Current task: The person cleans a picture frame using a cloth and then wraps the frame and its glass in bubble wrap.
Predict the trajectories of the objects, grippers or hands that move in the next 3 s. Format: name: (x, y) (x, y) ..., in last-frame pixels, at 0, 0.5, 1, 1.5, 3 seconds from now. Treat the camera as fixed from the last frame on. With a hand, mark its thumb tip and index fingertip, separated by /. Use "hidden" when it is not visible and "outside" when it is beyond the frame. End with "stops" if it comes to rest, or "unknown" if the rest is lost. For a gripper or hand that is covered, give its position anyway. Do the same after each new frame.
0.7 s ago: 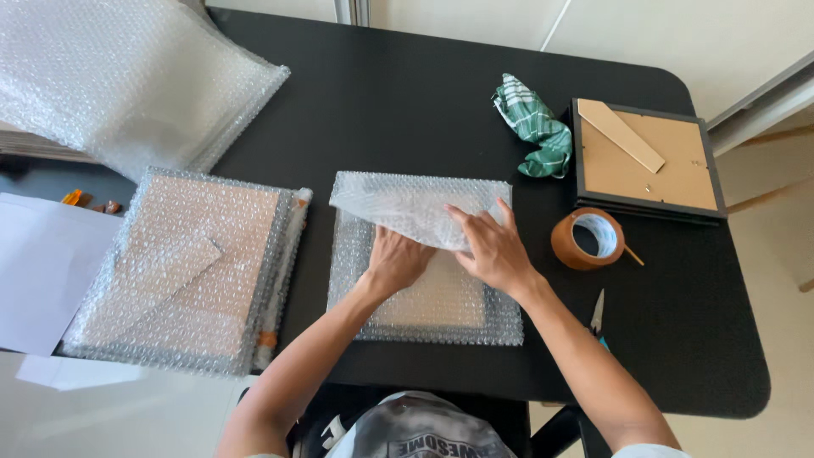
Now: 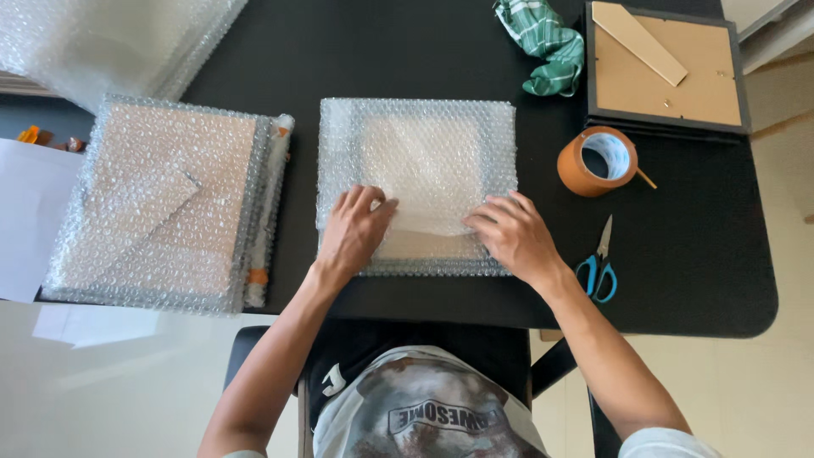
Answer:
left hand: (389, 214)/(394, 208) (389, 230)/(388, 232) (414, 248)/(412, 238) (418, 253)/(415, 234) (420, 260)/(417, 235)
right hand: (477, 231)/(471, 224) (422, 278)/(427, 235) (420, 278)/(428, 241) (423, 277)/(427, 241) (421, 275)/(424, 233)

